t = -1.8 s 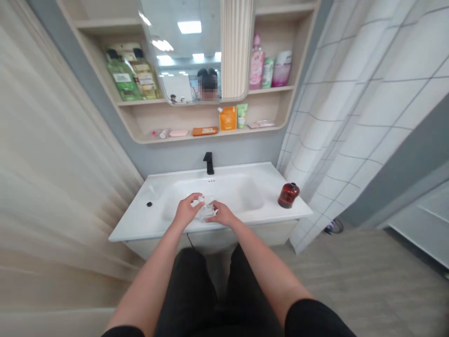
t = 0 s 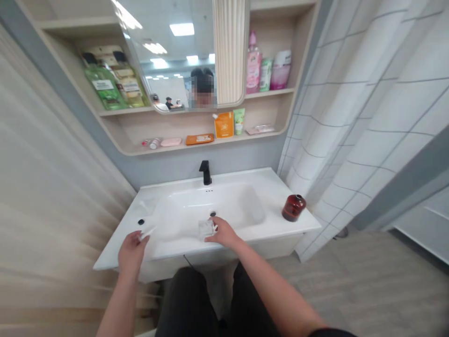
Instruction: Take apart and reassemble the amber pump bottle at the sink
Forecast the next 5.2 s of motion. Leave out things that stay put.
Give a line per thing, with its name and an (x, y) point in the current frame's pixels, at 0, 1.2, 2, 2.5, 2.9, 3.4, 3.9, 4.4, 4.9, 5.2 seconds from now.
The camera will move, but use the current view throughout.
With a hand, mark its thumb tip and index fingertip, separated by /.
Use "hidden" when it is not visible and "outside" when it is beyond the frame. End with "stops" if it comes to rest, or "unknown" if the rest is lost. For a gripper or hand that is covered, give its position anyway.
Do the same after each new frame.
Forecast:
clear plastic bottle: (206, 228) (207, 227) (206, 225) (201, 223) (198, 221) (193, 219) (192, 220) (195, 215) (195, 212) (195, 211)
white pump head with tube: (143, 235) (130, 244) stops
amber bottle: (293, 208) (293, 208) (293, 208) (293, 208) (287, 206) (226, 213) (220, 214) (215, 216) stops
left hand: (149, 234)/(143, 233) (137, 240)/(128, 236) (208, 236)/(204, 221) (203, 231)/(199, 219) (201, 229)/(196, 216) (198, 227)/(192, 215) (195, 226)/(189, 214) (200, 221)/(194, 208) (200, 220)/(197, 204) (202, 219)/(198, 203)
right hand: (205, 241)/(207, 224) (205, 240)/(208, 223) (204, 237)/(206, 216) (289, 213)/(305, 210) (277, 208)/(289, 200) (221, 221)/(225, 206) unknown

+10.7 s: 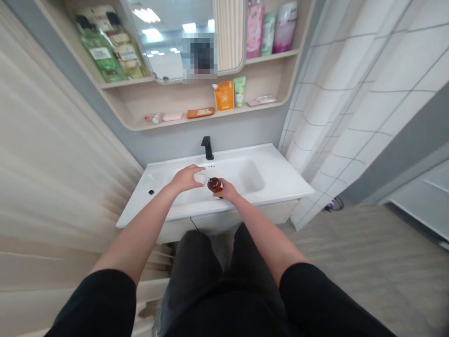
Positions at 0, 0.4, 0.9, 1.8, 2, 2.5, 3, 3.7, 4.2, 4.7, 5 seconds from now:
clear plastic bottle: (201, 177) (201, 177) (203, 175) (210, 172) (211, 173) (212, 173) (213, 174) (197, 176) (190, 189) stops
amber bottle: (215, 185) (215, 185) (215, 186) (216, 183) (216, 183) (217, 183) (217, 184) (217, 186) (225, 181) (277, 166) (282, 169)
left hand: (204, 185)/(206, 170) (203, 185)/(207, 170) (202, 183)/(208, 169) (206, 177)/(216, 166) (207, 176)/(219, 167) (208, 175)/(220, 168) (209, 175)/(221, 170) (202, 182)/(197, 170) (197, 192)/(186, 187) stops
right hand: (214, 196)/(215, 181) (214, 195)/(214, 181) (213, 195)/(215, 180) (211, 192)/(216, 177) (212, 192)/(216, 177) (212, 192)/(216, 176) (212, 192)/(216, 177) (213, 194)/(215, 179) (220, 185)/(226, 175) (269, 168)/(278, 162) (273, 171)/(284, 165)

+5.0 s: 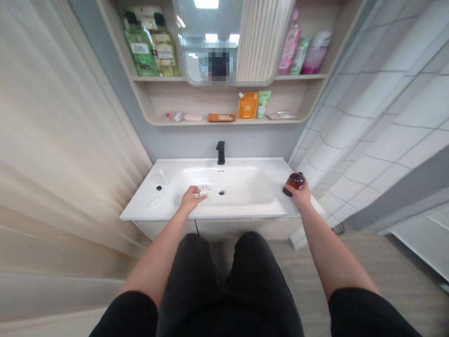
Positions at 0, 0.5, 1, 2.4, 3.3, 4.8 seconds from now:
clear plastic bottle: (202, 191) (204, 190) (214, 194) (219, 195) (219, 195) (222, 193)
white pump head with tube: (153, 202) (153, 202) (153, 202) (207, 183) (213, 190) (215, 190)
left hand: (207, 196)/(199, 190) (208, 196)/(201, 188) (214, 195)/(211, 187) (211, 186)/(211, 184) (218, 190)/(217, 185) (215, 190)/(215, 184)
right hand: (285, 185)/(296, 181) (241, 199)/(242, 191) (218, 201)/(222, 189) (216, 204)/(222, 191) (216, 203)/(221, 191) (217, 199)/(221, 185)

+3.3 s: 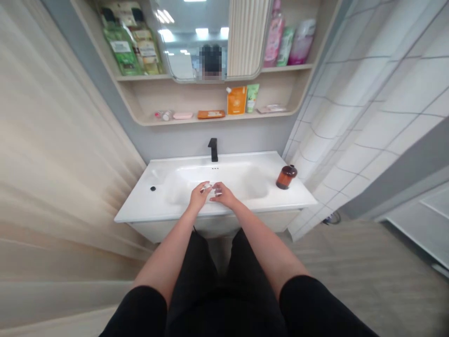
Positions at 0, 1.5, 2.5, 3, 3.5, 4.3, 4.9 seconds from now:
clear plastic bottle: (213, 193) (216, 190) (217, 192) (217, 193) (216, 191) (183, 191) (136, 204)
white pump head with tube: (206, 188) (208, 187) (208, 190) (207, 190) (208, 186) (177, 192) (157, 192)
left hand: (211, 187)/(210, 183) (209, 188)/(209, 182) (210, 192)/(210, 188) (210, 191)/(209, 188) (211, 189)/(207, 183) (186, 196)/(177, 189) (147, 194)/(130, 185)
right hand: (210, 200)/(215, 188) (211, 197)/(215, 182) (212, 198)/(215, 185) (212, 199)/(214, 185) (212, 197)/(215, 185) (215, 187)/(214, 185) (213, 192)/(213, 192)

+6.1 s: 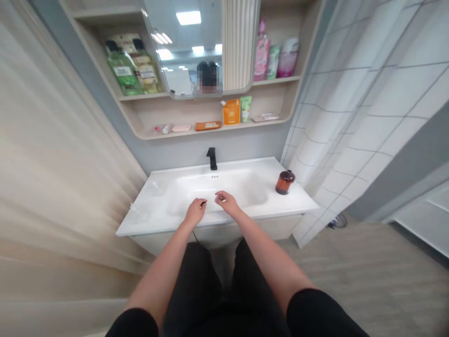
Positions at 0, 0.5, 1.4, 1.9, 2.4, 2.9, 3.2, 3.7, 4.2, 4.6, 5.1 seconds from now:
amber bottle: (285, 183) (285, 183) (252, 190) (219, 202) (218, 206) (218, 206) (217, 206) (218, 205) (216, 205) (183, 199) (156, 197)
small black cap: (204, 203) (204, 203) (204, 201) (212, 191) (214, 195) (216, 195) (215, 196) (216, 195) (215, 197) (180, 191) (151, 188)
left hand: (203, 203)/(206, 202) (209, 204)/(205, 203) (207, 201)/(205, 200) (216, 191)/(216, 188) (217, 194)/(217, 191) (213, 194)/(220, 191) (212, 195)/(218, 186) (215, 196)/(217, 187) (219, 202)/(215, 189) (190, 198)/(180, 187) (161, 195)/(150, 188)

